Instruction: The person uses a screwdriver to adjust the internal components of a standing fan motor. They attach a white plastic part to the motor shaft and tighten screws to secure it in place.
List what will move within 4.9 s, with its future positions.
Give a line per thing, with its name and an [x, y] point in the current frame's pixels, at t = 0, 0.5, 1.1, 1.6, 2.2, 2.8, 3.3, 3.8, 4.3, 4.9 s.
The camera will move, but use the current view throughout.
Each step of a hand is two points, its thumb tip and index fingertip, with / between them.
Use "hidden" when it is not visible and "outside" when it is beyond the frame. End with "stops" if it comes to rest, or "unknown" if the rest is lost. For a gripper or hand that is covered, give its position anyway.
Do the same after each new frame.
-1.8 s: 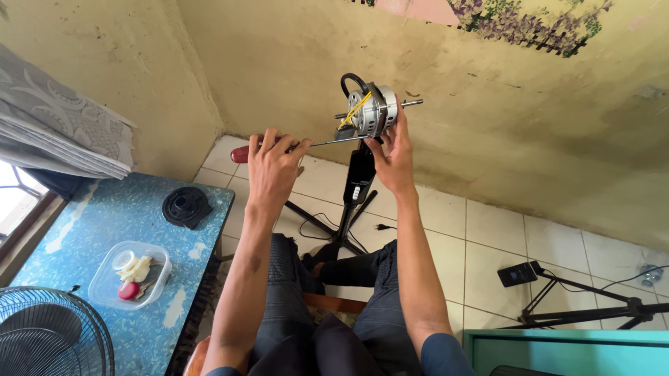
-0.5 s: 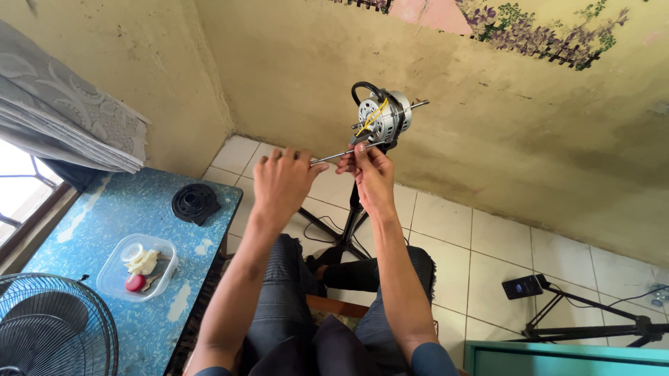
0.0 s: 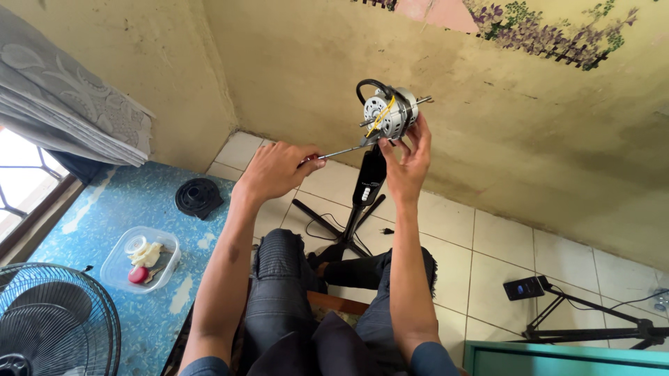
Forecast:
red-handled screwdriver: [322, 157] [322, 156] [321, 151] [320, 151] [321, 149] [319, 150] [308, 164] [272, 189] [191, 211] [174, 211]
silver fan motor on black stand: [390, 113] [390, 112] [386, 112] [386, 112] [385, 114] [384, 114] [380, 97] [380, 97] [380, 97] hidden
left hand: [322, 162]/[318, 161] [321, 165]/[319, 156] [318, 154]/[311, 151] [316, 153]/[309, 150] [319, 152]/[305, 153] [318, 150]/[307, 150] [303, 168]/[298, 168] [260, 207]/[260, 197] [188, 229]/[183, 227] [137, 253]/[133, 245]
right hand: [381, 141]/[417, 115] [382, 139]/[412, 120] [384, 142]/[406, 125] [383, 140]/[404, 126] [384, 141]/[405, 124] [382, 141]/[404, 126] [385, 151]/[401, 140] [259, 209]/[259, 190] [185, 222]/[181, 225] [153, 222]/[165, 217]

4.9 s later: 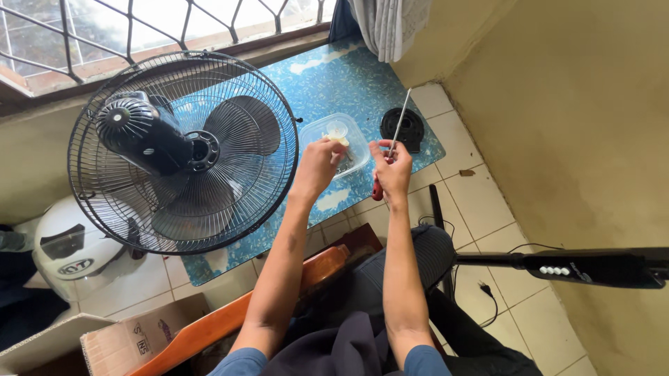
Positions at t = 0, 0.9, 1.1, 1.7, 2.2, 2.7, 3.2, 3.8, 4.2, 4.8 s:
red-handled screwdriver: [392, 148] [387, 165] [393, 163] [389, 157] stops
left hand: [342, 155]/[346, 147] [336, 163]/[342, 162] [338, 158]/[351, 151] [332, 159]/[335, 160] [334, 159]/[335, 161] [338, 159]/[338, 161] [340, 159]/[346, 159] [339, 159]/[348, 161] [341, 149]/[350, 150] [346, 147]/[350, 134]
right hand: [372, 143]/[378, 144] [368, 166]/[368, 166] [371, 163]/[371, 163] [364, 165]/[370, 167] stops

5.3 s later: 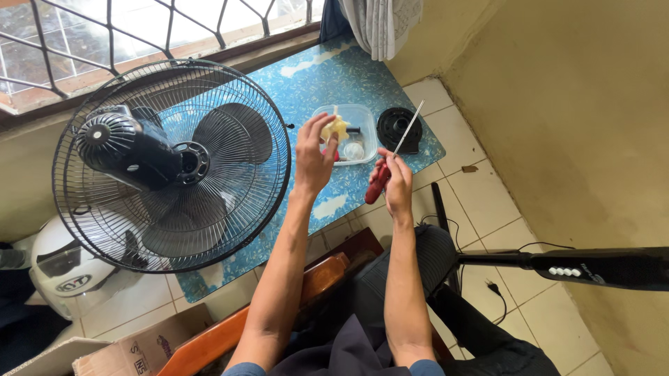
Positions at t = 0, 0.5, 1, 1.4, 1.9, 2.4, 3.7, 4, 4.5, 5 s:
red-handled screwdriver: [394, 155] [367, 161] [356, 175] stops
white plastic gearbox: [333, 129] [340, 131] [345, 137] [471, 186] [625, 311] outside outside outside outside outside
left hand: [335, 135]/[333, 117] [337, 132]/[334, 116] [341, 138]/[340, 121] [460, 191]/[468, 171] [621, 310]/[627, 296] outside outside outside outside outside
right hand: [390, 157]/[378, 152] [364, 161]/[369, 158] [379, 161]/[383, 153] [484, 197]/[479, 175] [645, 333]/[660, 303] outside outside outside outside outside

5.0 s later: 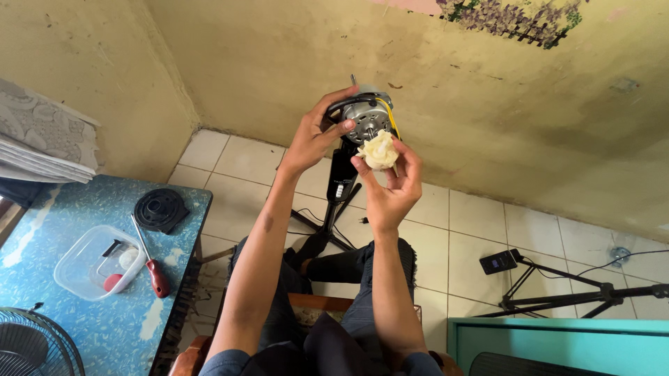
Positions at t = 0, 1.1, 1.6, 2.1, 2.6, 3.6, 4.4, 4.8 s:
white plastic gearbox: [378, 150] [393, 173] [400, 153] [380, 132] [374, 133] [362, 138] stops
left hand: [354, 123]/[354, 90] [351, 125]/[337, 87] [354, 126]/[327, 79] [349, 113]/[347, 89] [351, 112]/[351, 88] [287, 149]/[264, 124] [272, 174]/[286, 163] [296, 145]/[296, 123]
right hand: [358, 161]/[394, 143] [417, 164]/[404, 157] [383, 167]/[422, 154] [362, 145]/[395, 137] [354, 140]/[385, 137] [348, 179]/[352, 170] [273, 163]/[273, 128] [300, 181]/[293, 165]

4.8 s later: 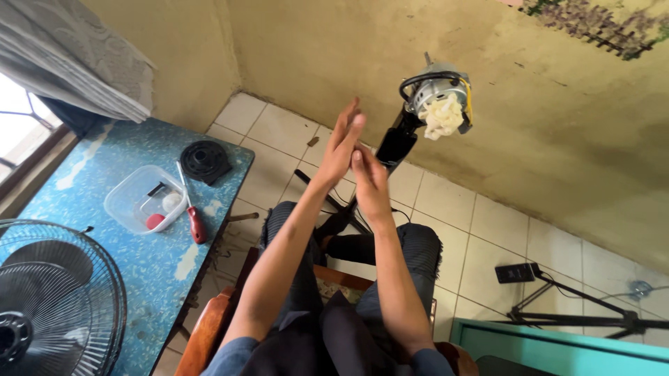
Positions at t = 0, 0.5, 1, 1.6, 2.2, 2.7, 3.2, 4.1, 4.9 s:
white plastic gearbox: [442, 116] [442, 116] [446, 117] [436, 115] [428, 110] [427, 112] [428, 111] [428, 112] [425, 116]
left hand: [357, 120]/[355, 99] [384, 88]/[386, 74] [394, 140]/[399, 121] [404, 142]/[397, 105] [399, 140]/[392, 104] [400, 139]/[393, 105] [401, 137]/[396, 110] [404, 136]/[398, 112] [398, 136]/[397, 121]
right hand: [355, 156]/[349, 140] [418, 158]/[424, 150] [424, 148]/[435, 135] [424, 142]/[424, 134] [415, 136]/[415, 129] [415, 137]/[414, 130] [417, 135]/[415, 129] [417, 134]/[414, 129] [414, 138]/[412, 132]

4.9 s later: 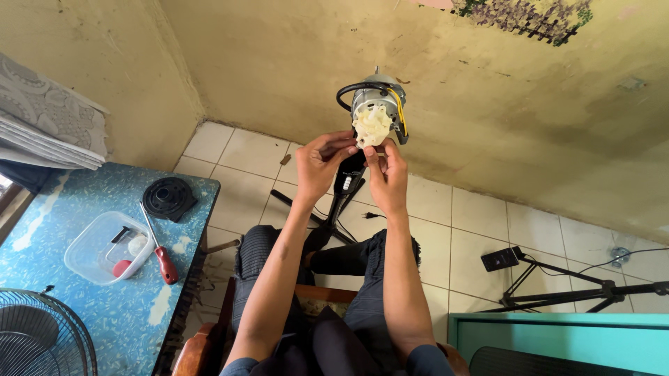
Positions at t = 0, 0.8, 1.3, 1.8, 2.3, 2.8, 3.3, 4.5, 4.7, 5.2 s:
left hand: [352, 146]/[350, 132] [359, 146]/[349, 110] [362, 146]/[350, 102] [362, 147]/[351, 98] [365, 145]/[352, 99] [357, 153]/[347, 100] [358, 146]/[347, 97] [367, 149]/[351, 113] [366, 152]/[353, 114] [373, 141]/[355, 96]
right hand: [367, 148]/[365, 141] [369, 146]/[374, 137] [367, 148]/[426, 107] [358, 138]/[402, 94] [360, 138]/[400, 94] [357, 143]/[401, 94] [362, 143]/[400, 95] [364, 138]/[396, 119] stops

